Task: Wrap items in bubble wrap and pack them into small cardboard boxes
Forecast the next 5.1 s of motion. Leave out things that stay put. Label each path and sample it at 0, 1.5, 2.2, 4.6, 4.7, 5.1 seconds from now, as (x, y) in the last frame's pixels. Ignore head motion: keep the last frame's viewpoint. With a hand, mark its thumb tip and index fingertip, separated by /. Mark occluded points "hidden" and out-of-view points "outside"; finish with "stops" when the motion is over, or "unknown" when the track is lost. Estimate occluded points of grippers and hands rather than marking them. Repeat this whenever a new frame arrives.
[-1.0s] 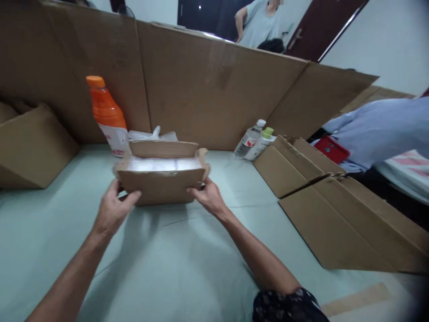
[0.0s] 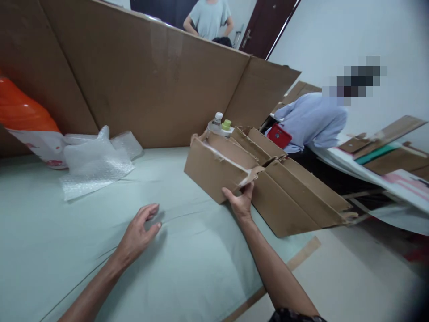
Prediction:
cardboard box with bubble-wrapped items: (220, 167) (228, 161) stops
cardboard box with white carton: outside outside outside (22, 234) (22, 234) (7, 234)
large bubble wrap sheet: (95, 159) (95, 159) (95, 159) (110, 153) (143, 166) (149, 173)
left hand: (160, 221)/(160, 206) (148, 236)/(157, 225) (8, 206)/(13, 187) (8, 278)/outside (8, 279)/outside (2, 279)/outside
right hand: (223, 188)/(243, 174) (235, 160)/(238, 158) (107, 227)/(101, 224) (135, 159)/(141, 162) (161, 159)/(166, 163) (163, 168)/(161, 161)

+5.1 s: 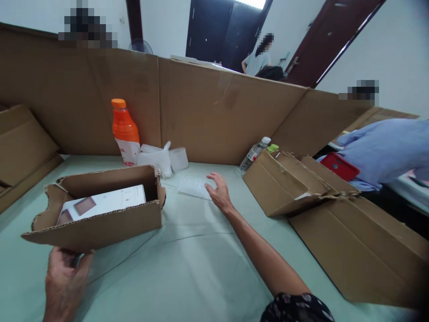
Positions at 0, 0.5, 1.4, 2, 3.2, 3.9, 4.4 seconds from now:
cardboard box with white carton: (99, 211) (103, 210) (102, 211) (133, 179) stops
large bubble wrap sheet: (194, 187) (194, 187) (194, 187) (194, 187) (189, 257) (163, 288) (162, 292)
right hand: (207, 183)/(206, 176) (175, 153)/(172, 151) (164, 232)/(163, 206) (171, 209)/(171, 191) (196, 286)/(187, 270) (206, 291)/(204, 253) (205, 292)/(197, 297)

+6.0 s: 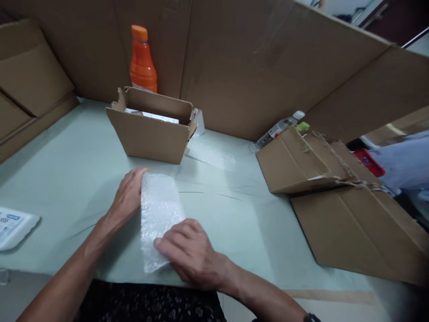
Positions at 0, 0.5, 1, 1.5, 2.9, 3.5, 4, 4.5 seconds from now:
large bubble wrap sheet: (160, 219) (150, 229) (149, 213) (149, 209) (160, 206) (185, 110) (184, 115) (184, 119)
left hand: (141, 187)/(147, 173) (135, 242)/(156, 234) (141, 228)/(146, 215) (144, 231)/(142, 215) (143, 195)/(140, 179) (140, 126)/(139, 107) (141, 129)/(139, 109) (129, 131)/(114, 102)
right hand: (173, 249)/(158, 243) (166, 260)/(154, 250) (163, 224)/(159, 212) (159, 228)/(153, 223) (175, 203)/(172, 194) (197, 103)/(193, 98) (185, 119)/(185, 121) (195, 106)/(192, 106)

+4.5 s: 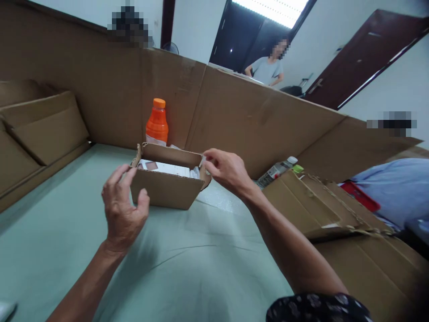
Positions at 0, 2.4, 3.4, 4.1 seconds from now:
cardboard box with white carton: (169, 179) (195, 226) (386, 316) (388, 310)
right hand: (207, 163)/(202, 161) (230, 258)/(226, 246) outside outside

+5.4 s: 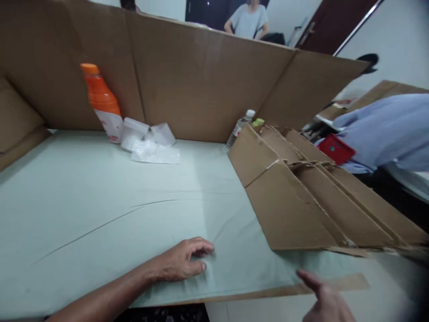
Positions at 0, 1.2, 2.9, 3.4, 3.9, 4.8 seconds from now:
cardboard box with snack packets: hidden outside (94, 163) (91, 168) (93, 177) (96, 164)
narrow bubble wrap sheet: (156, 154) (156, 154) (156, 154) (156, 154) (166, 155) (168, 183)
left hand: (204, 270)/(217, 253) outside (92, 194)/(79, 193) (92, 197)/(82, 196) (92, 201)/(82, 203) (92, 196)/(79, 192)

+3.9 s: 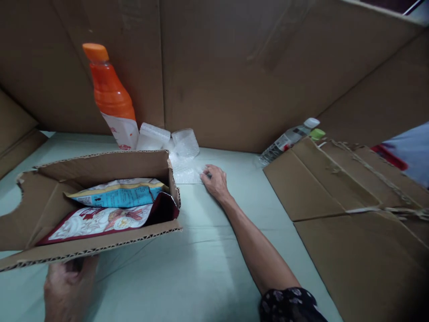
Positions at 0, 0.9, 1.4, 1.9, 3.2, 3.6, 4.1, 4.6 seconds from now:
cardboard box with snack packets: (97, 215) (101, 202) (110, 199) (112, 188) stops
narrow bubble wrap sheet: (188, 173) (204, 233) (203, 239) (203, 239) (185, 286) (179, 285) (174, 282) (172, 298)
left hand: (97, 247)/(84, 247) (97, 246)/(78, 236) (103, 229)/(92, 224) (90, 284)/(82, 257) (169, 301)/(174, 269) outside/(172, 306) (164, 303)/(167, 279) (157, 304)/(162, 278)
right hand: (202, 176)/(203, 175) (230, 293)/(222, 276) (168, 220)/(168, 194) (223, 279)/(208, 258) outside/(198, 316) (198, 310)/(187, 303) (193, 307)/(183, 297) (190, 321)/(183, 303)

